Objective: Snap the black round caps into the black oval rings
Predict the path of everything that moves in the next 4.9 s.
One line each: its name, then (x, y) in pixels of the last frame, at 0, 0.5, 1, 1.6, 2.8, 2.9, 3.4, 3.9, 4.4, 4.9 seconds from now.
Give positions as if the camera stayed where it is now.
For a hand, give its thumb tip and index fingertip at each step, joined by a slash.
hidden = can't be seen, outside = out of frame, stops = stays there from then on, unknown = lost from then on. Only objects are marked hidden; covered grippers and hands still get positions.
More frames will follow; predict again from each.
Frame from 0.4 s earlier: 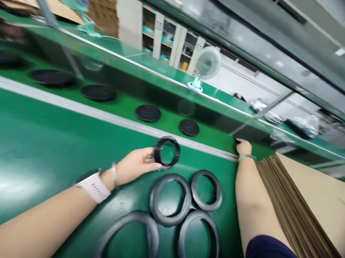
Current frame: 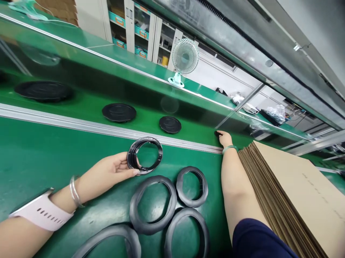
black oval ring: (145, 156) (138, 157) (145, 166) (152, 161) (153, 162) (153, 162) (153, 163) (152, 162) (154, 161) (156, 170)
black round cap: (218, 133) (215, 135) (143, 166) (153, 162) (155, 162) (155, 162) (154, 163) (153, 163) (154, 162) (156, 172)
left hand: (144, 171)/(142, 164) (142, 174)/(139, 161) (146, 181)/(143, 163) (148, 180)/(143, 160) (147, 180)/(143, 158) (147, 180)/(143, 159) (147, 180)/(143, 159) (147, 180)/(141, 159) (147, 177)/(138, 155) (151, 190)/(142, 155)
right hand: (217, 132)/(218, 132) (215, 131)/(217, 134) (155, 158)/(152, 158) (150, 162)/(152, 165) (151, 164)/(152, 165) (151, 164)/(153, 164) (149, 166)/(151, 162) (150, 165)/(146, 154) (156, 156)/(157, 144) (158, 155)/(162, 151)

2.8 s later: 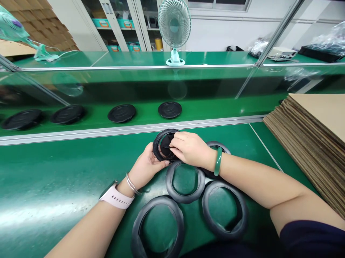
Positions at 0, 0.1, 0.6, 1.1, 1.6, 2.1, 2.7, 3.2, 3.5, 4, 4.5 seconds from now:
black oval ring: (168, 145) (168, 146) (168, 147) (167, 147) (165, 144) (169, 150) (167, 152) (167, 154) (176, 133) (208, 102) (205, 104)
black oval ring: (185, 181) (185, 181) (185, 181) (185, 181) (185, 181) (185, 181) (185, 181) (185, 181) (185, 181) (176, 155) (170, 149)
black round cap: (169, 145) (169, 146) (168, 147) (167, 147) (165, 145) (169, 152) (168, 154) (167, 155) (176, 133) (208, 102) (205, 103)
left hand: (171, 162)/(163, 145) (171, 162)/(163, 146) (171, 162)/(163, 146) (171, 162)/(162, 146) (170, 160)/(157, 143) (175, 169)/(159, 142) (167, 159)/(158, 143) (162, 154)/(157, 145) (158, 154)/(150, 138) (177, 185)/(181, 163) (158, 145)/(161, 149)
right hand: (170, 148)/(172, 149) (171, 149)/(172, 148) (170, 150)/(170, 147) (170, 150)/(164, 141) (170, 140)/(167, 130) (172, 139)/(176, 135) (171, 141)/(178, 139) (167, 156)/(168, 140) (176, 133)/(182, 122) (201, 113)/(200, 107) (207, 110)/(206, 107)

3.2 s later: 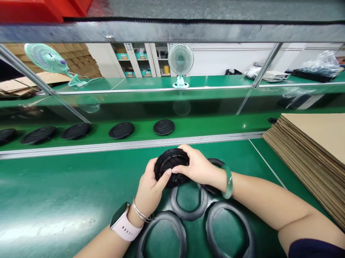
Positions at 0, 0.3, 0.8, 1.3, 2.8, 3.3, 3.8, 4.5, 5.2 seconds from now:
black oval ring: (172, 168) (180, 149) (211, 121) (205, 123) (195, 123) stops
black oval ring: (189, 199) (189, 199) (180, 170) (175, 163) (176, 165) stops
black round cap: (172, 168) (180, 149) (211, 121) (205, 122) (195, 122) stops
black round cap: hidden hidden hidden hidden hidden (236, 119) (233, 121) (176, 165) (177, 166)
left hand: (168, 168)/(164, 160) (164, 168)/(158, 153) (181, 200)/(185, 177) (164, 159)/(166, 163) (176, 176)/(173, 170) (174, 175)/(171, 169) (176, 177)/(172, 168) (180, 181)/(171, 164) (181, 182)/(172, 166)
right hand: (172, 170)/(174, 155) (181, 148)/(186, 139) (204, 130)/(202, 124) (209, 127)/(208, 124) (248, 116)/(251, 116) (235, 118)/(237, 117) (234, 116)/(235, 118) (179, 165)/(179, 164) (179, 167)/(181, 165)

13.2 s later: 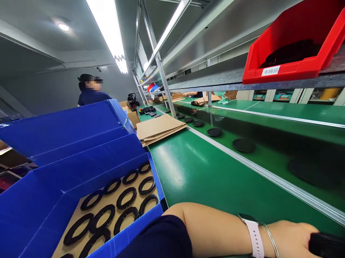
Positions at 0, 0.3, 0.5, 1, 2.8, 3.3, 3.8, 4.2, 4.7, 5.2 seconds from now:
black oval ring: hidden hidden outside outside (343, 252) (342, 253) (344, 254) (334, 248) (332, 241) (327, 240)

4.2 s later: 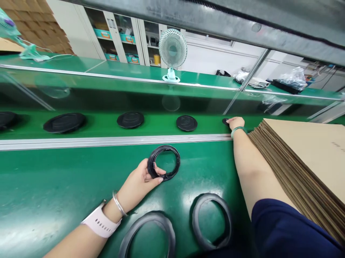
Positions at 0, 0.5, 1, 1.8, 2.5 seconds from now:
black round cap: (226, 121) (163, 161) (163, 164) stops
right hand: (227, 119)/(229, 121) (167, 157)/(166, 158) (166, 165)/(164, 166) (166, 166)/(162, 167) (169, 155)/(166, 147)

